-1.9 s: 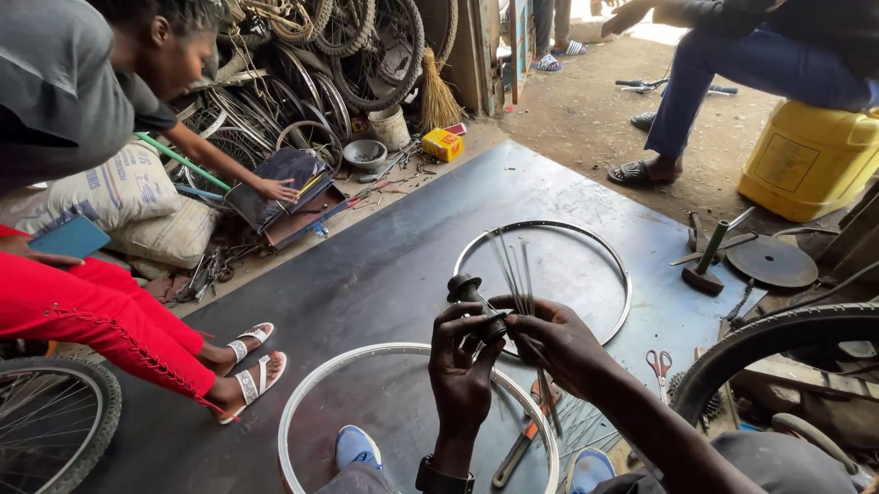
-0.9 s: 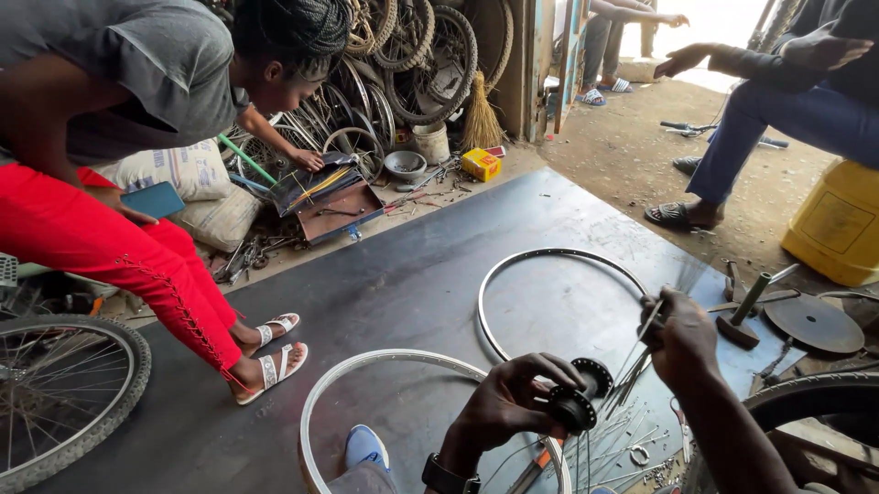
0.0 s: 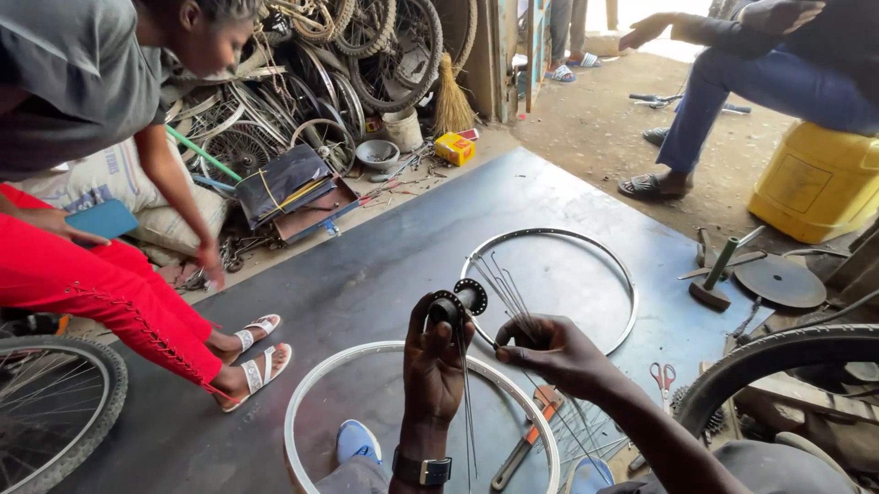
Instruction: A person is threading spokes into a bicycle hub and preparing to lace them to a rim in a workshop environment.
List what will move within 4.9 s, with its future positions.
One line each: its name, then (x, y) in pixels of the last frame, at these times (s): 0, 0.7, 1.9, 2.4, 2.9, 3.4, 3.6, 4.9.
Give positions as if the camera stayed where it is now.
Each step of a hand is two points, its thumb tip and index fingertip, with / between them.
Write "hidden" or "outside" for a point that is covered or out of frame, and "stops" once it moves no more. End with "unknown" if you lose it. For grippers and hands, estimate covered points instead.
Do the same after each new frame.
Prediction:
black bicycle hub: (457, 307) (491, 329) (480, 324) (471, 326) (477, 339) (496, 350) (487, 349) (500, 355)
bunch of metal spokes: (527, 329) (533, 310) (524, 318) (522, 320) (533, 318) (533, 316) (548, 335) (613, 332)
few thin metal spokes: (467, 405) (474, 382) (469, 397) hidden hidden hidden hidden (527, 373)
left hand: (444, 328)/(432, 297) (492, 326)/(485, 304) (476, 325)/(467, 303) (490, 323)/(472, 305) (490, 325)/(487, 318) (505, 336)/(505, 317) (489, 335)/(491, 326) (494, 358)/(496, 347)
right hand: (498, 354)/(499, 351) (506, 334)/(503, 309) (490, 347)/(497, 332) (496, 340)/(504, 335) (501, 337)/(498, 334) (503, 325)/(498, 326) (544, 289)/(513, 326) (606, 320)/(600, 329)

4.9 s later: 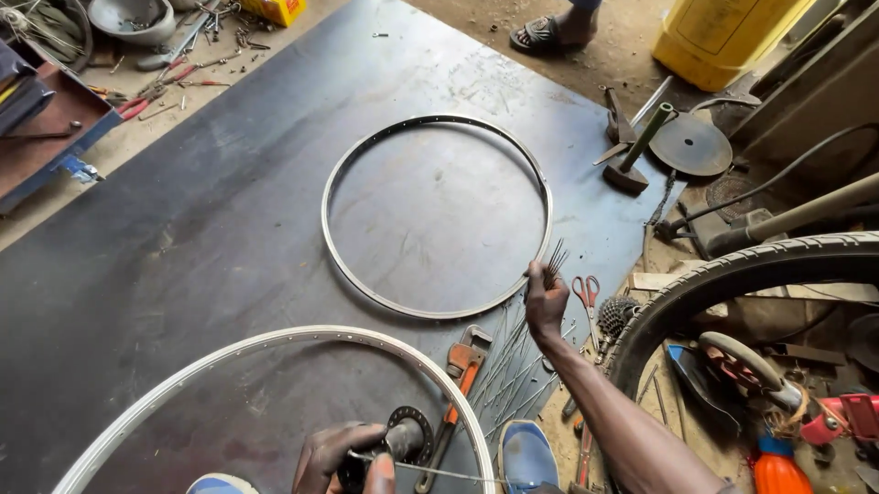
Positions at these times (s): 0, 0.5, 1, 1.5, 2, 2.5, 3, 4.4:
black bicycle hub: (391, 447) (401, 462) outside outside outside outside outside outside
few thin metal spokes: (446, 472) (453, 488) outside outside hidden hidden outside hidden
left hand: (381, 456)/(380, 434) (393, 466)/(395, 438) outside outside outside/(458, 453) outside/(261, 484) unknown
right hand: (534, 265)/(528, 278) (526, 315)/(533, 322) (533, 334)/(488, 318) outside unknown

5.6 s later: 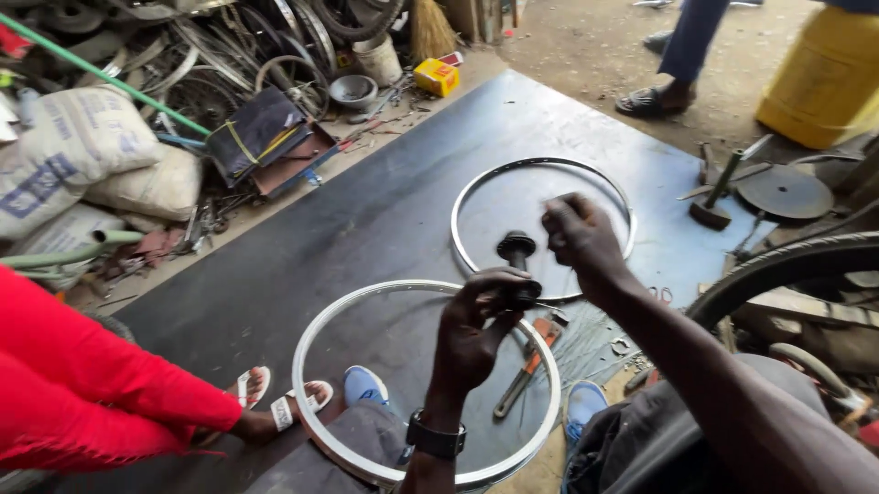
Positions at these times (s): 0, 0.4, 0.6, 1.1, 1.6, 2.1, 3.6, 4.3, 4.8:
black bicycle hub: (518, 269) (545, 314) (514, 303) (443, 265) (429, 262) (428, 262) (459, 285) (472, 316) (458, 314)
few thin metal spokes: (552, 254) (617, 241) (653, 225) (494, 341) (495, 342) (495, 342) (504, 221) (481, 251) (499, 299)
left hand: (524, 310)/(520, 279) (520, 358)/(520, 324) (485, 342)/(481, 304) (447, 273)/(420, 251) (439, 276)/(407, 251) (442, 274)/(412, 249) (478, 287)/(463, 266) (471, 283)/(465, 275) (443, 269)/(452, 283)
right hand: (548, 202)/(545, 209) (656, 162)/(653, 170) (700, 150)/(690, 167) (506, 229)/(498, 255) (468, 287)/(472, 287) (462, 295)/(465, 302) (485, 267)/(486, 272) (474, 286)/(473, 259) (465, 314)/(467, 320)

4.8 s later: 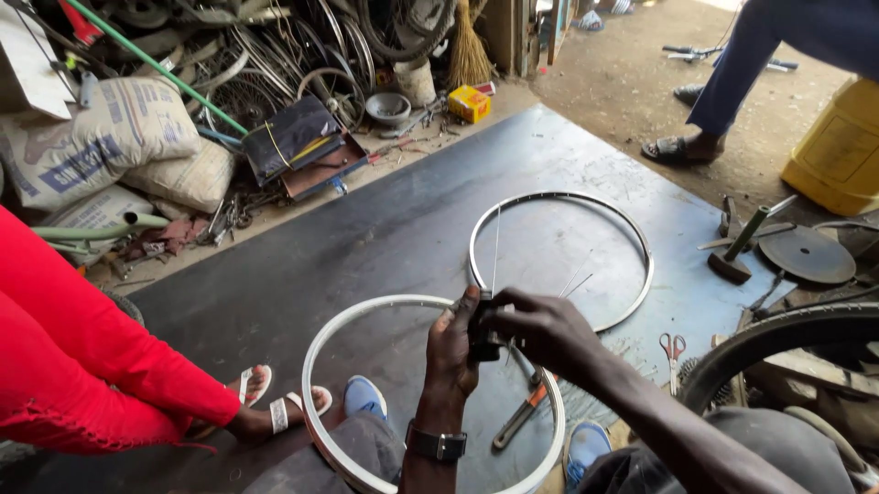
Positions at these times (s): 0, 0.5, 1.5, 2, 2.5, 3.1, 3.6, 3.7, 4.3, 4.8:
black bicycle hub: (483, 329) (455, 325) (471, 319) (461, 315) (472, 312) (492, 317) (504, 316) (511, 321) (495, 341) (515, 350)
few thin metal spokes: (529, 318) (523, 376) (595, 321) (532, 342) (539, 347) (543, 333) (563, 314) (572, 309) (667, 279) (658, 328)
left hand: (475, 284)/(480, 299) (438, 287)/(454, 306) (451, 280)/(469, 290) (441, 279)/(450, 281) (475, 289)/(460, 281) (497, 289)/(484, 280) (535, 321)/(499, 283) (542, 331)/(506, 286) (525, 340)/(509, 314) (530, 335)/(516, 318)
right hand: (494, 328)/(496, 335) (455, 466)/(441, 459) (584, 250)/(571, 253) (494, 311)/(491, 320) (496, 308)/(504, 320) (510, 297)/(505, 276) (532, 270)/(532, 268) (550, 259)/(549, 256) (715, 198)/(711, 198) (674, 279)/(661, 278)

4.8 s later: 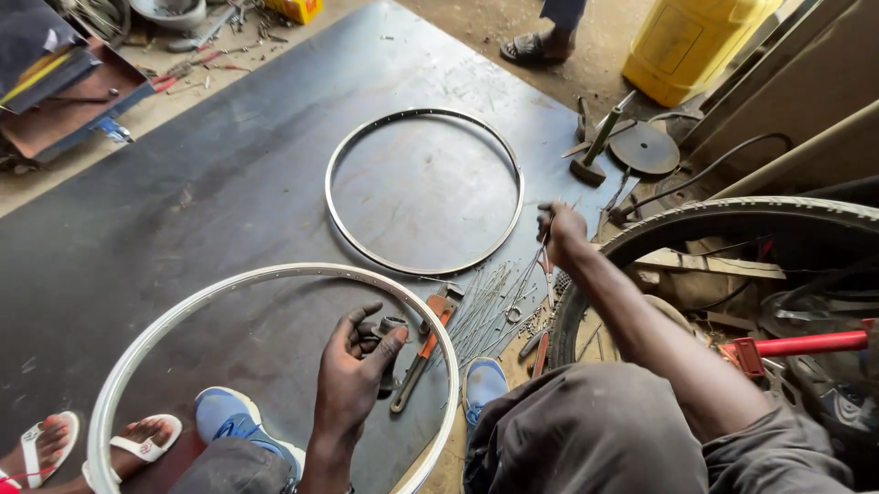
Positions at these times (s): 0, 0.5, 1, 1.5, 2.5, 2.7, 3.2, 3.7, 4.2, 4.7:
black bicycle hub: (386, 350) (399, 342) (399, 327) (375, 307) (439, 241) (452, 244) (462, 255) (464, 239) (478, 306) (475, 302)
wide silver wheel rim: (275, 398) (275, 398) (275, 398) (275, 398) (298, 379) (272, 359) (164, 306) (257, 296) (274, 318) (267, 327)
left hand: (401, 330)/(381, 304) (406, 317)/(394, 300) (370, 299)/(390, 299) (325, 305)/(353, 281) (400, 436)/(409, 394) (340, 406)/(341, 371) (81, 347)/(89, 319) (232, 281)/(205, 250) (250, 244)/(247, 225) (224, 259)/(217, 233)
right hand: (550, 205)/(537, 206) (517, 266)/(521, 273) (480, 219)/(468, 224) (370, 304)/(392, 309) (427, 221)/(425, 240) (438, 225)/(440, 249) (450, 241)/(450, 269) (446, 232)/(450, 248) (463, 298)/(467, 302) (485, 285)/(486, 287)

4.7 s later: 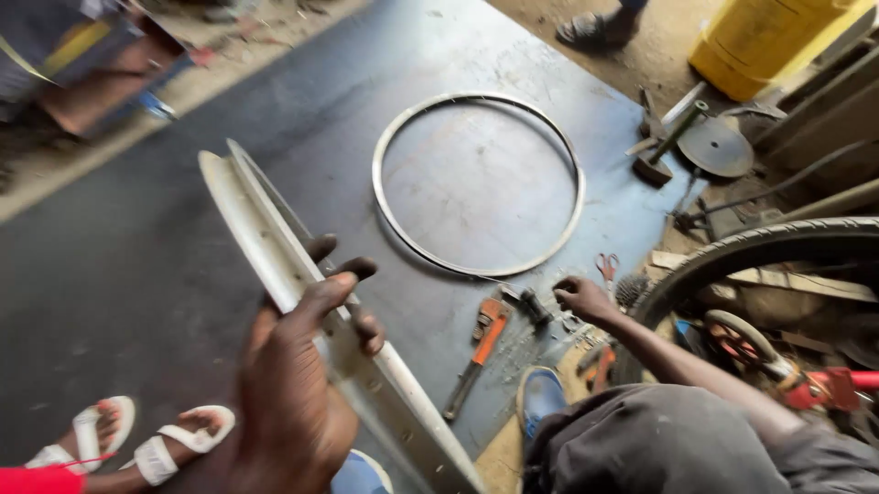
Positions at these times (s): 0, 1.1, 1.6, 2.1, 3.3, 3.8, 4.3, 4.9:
wide silver wheel rim: (343, 336) (364, 348) (373, 335) (372, 326) (403, 291) (384, 114) (427, 153) (347, 191)
left hand: (345, 280)/(329, 246) (216, 270)/(273, 249) (188, 307)/(33, 265) (194, 319)/(40, 265) (221, 311)/(155, 271) outside/(65, 330) (61, 366)/(41, 329) (356, 404)/(311, 292)
right hand: (553, 292)/(553, 294) (390, 384)/(375, 328) (394, 364)/(399, 304) (398, 362)/(401, 320) (458, 241)/(464, 204) (767, 80)/(710, 75) (691, 96)/(656, 97) (562, 174)/(545, 172)

